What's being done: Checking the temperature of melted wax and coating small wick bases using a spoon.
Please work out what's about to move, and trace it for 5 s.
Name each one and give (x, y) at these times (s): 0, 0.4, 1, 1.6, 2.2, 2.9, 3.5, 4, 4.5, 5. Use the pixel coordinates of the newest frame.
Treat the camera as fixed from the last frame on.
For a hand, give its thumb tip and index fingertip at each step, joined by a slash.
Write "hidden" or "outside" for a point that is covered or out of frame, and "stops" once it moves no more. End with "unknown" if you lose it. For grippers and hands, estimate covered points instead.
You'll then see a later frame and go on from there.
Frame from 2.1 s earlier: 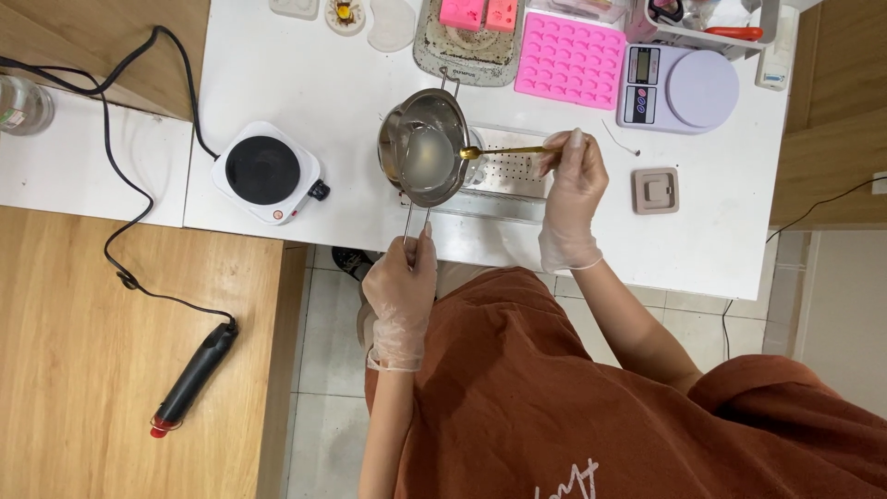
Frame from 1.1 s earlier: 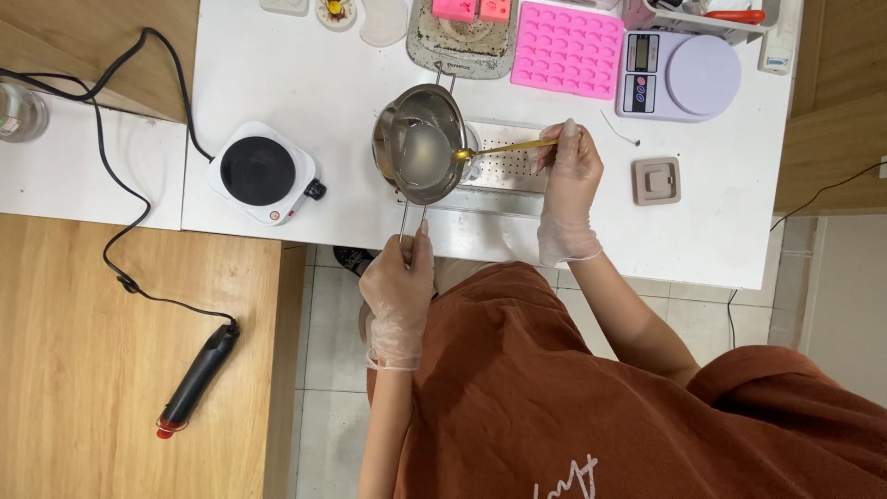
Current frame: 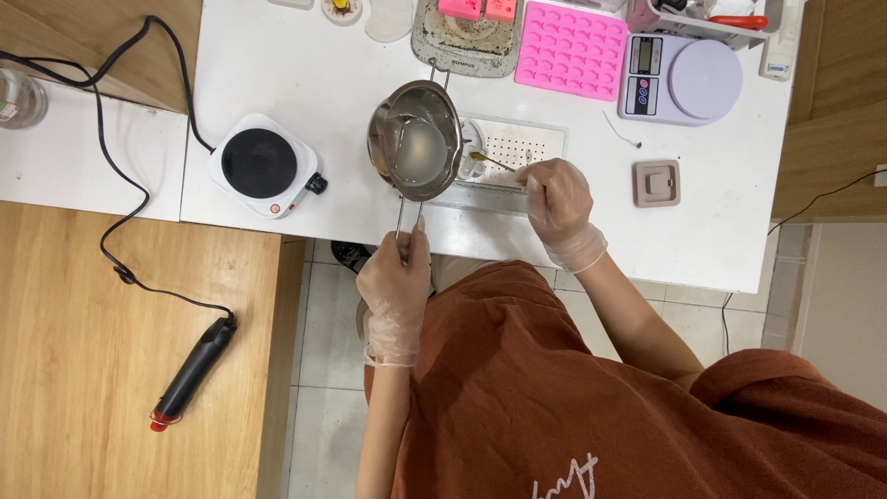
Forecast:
long gold spoon: (500, 165) (518, 144) (486, 147) (519, 148) (505, 163) (495, 145) (487, 145) (519, 148) (516, 155) (496, 165)
right hand: (528, 170)/(531, 178) (578, 131)/(557, 144) (542, 123)/(521, 140) (580, 126)/(557, 145) (538, 165)/(536, 176) (550, 124)/(530, 139) (546, 117)/(525, 137) (581, 123)/(560, 141) (556, 150)/(544, 162) (510, 169)/(518, 176)

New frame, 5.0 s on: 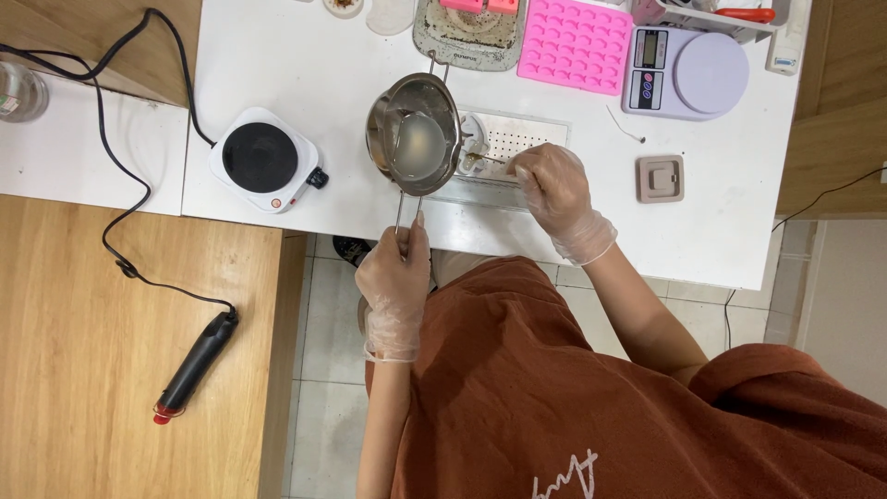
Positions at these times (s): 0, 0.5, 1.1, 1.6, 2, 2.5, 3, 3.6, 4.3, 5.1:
long gold spoon: (496, 161) (491, 158) (497, 161) (498, 163) (497, 150) (498, 149) (499, 141) (492, 125) (506, 144) (491, 145)
right hand: (510, 165)/(518, 172) (506, 166)/(513, 170) (511, 170)/(518, 172) (512, 169)/(521, 174) (511, 153)/(522, 165) (511, 156)/(517, 159) (517, 134)/(518, 142) (500, 118)/(503, 125) (539, 128)/(529, 141) (548, 117)/(527, 135)

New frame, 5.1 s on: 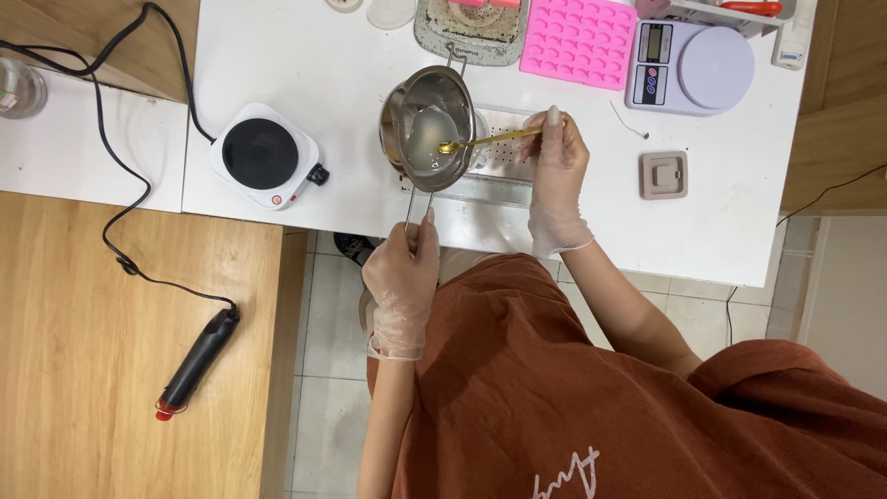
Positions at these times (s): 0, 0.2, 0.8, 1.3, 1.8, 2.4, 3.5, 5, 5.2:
long gold spoon: (495, 139) (513, 134) (518, 150) (507, 153) (491, 136) (523, 137) (507, 136) (516, 151) (508, 157)
right hand: (554, 111)/(532, 129) (574, 110)/(550, 128) (567, 137)/(551, 150) (553, 157)/(542, 164) (545, 119)/(524, 132) (586, 116)/(561, 134) (568, 128)/(548, 138) (567, 151)/(552, 159) (545, 171)/(541, 177)

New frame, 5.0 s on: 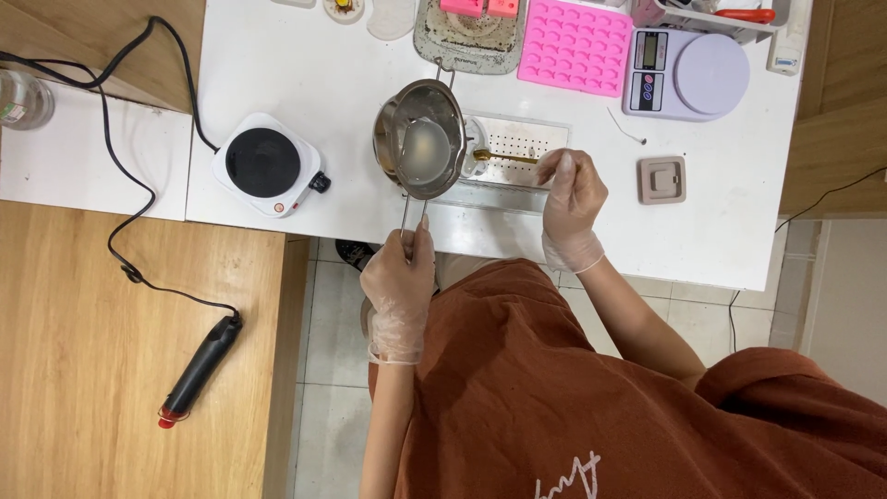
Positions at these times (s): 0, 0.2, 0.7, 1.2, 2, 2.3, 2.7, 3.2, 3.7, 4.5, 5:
long gold spoon: (514, 158) (506, 164) (520, 144) (487, 142) (521, 150) (514, 155) (511, 150) (477, 144) (506, 139) (500, 163) (493, 159)
right hand: (564, 157)/(549, 166) (542, 177)/(538, 183) (585, 133)/(563, 146) (537, 126)/(518, 139) (580, 134)/(559, 148) (555, 162)/(547, 169) (565, 147)/(548, 156) (528, 125)/(510, 138) (567, 114)/(543, 132) (531, 163)/(529, 170) (518, 161)/(520, 168)

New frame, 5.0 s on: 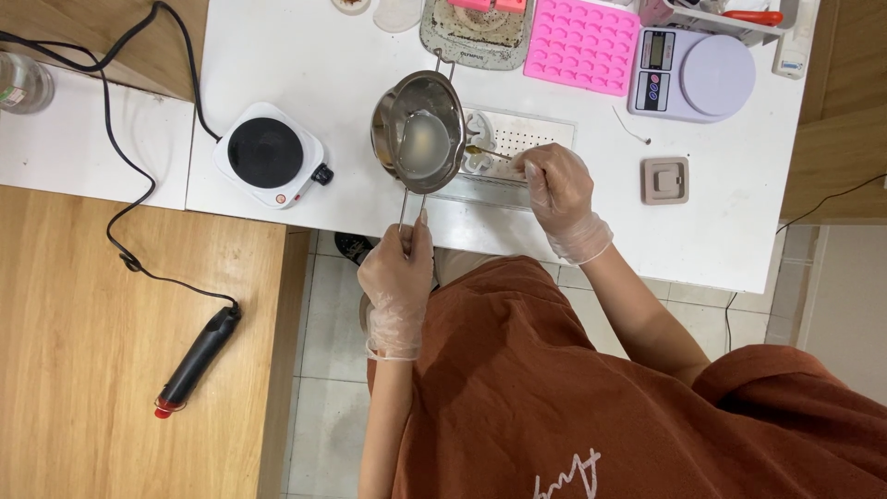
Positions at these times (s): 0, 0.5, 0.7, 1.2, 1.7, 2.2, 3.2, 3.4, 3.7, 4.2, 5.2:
right hand: (523, 158)/(525, 165) (519, 164)/(525, 172) (517, 167)/(525, 174) (526, 171)/(536, 178) (523, 170)/(532, 176) (520, 172)/(528, 176) (507, 129)/(510, 140) (506, 130)/(509, 139) (505, 132)/(509, 136) (506, 132)/(507, 138) (501, 136)/(507, 145)

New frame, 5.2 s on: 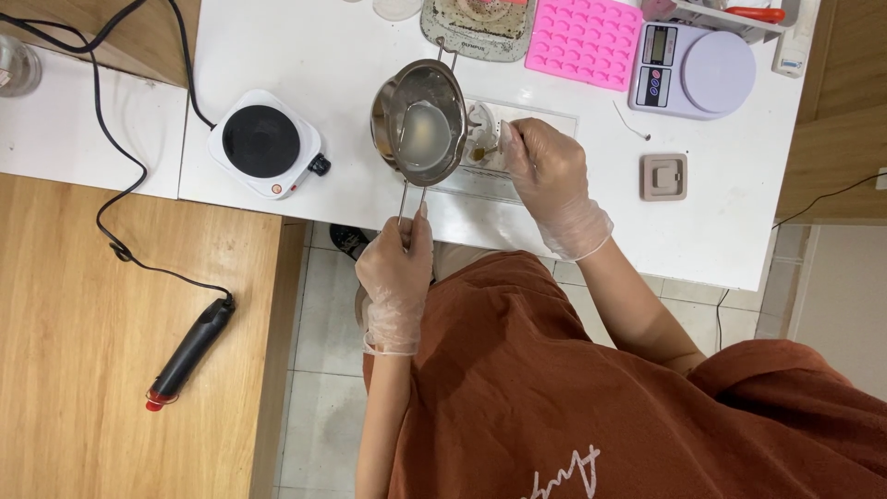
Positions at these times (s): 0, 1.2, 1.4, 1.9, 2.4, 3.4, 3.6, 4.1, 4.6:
long gold spoon: (493, 148) (512, 128) (511, 133) (521, 129) (523, 125) (516, 120) (515, 117) (509, 102) (502, 101)
right hand: (503, 129)/(509, 138) (532, 100)/(529, 122) (536, 99)/(530, 119) (556, 86)/(542, 116) (558, 83)/(545, 109) (539, 68)/(535, 97) (533, 68)/(530, 95) (523, 75)/(521, 94) (516, 80)/(516, 91)

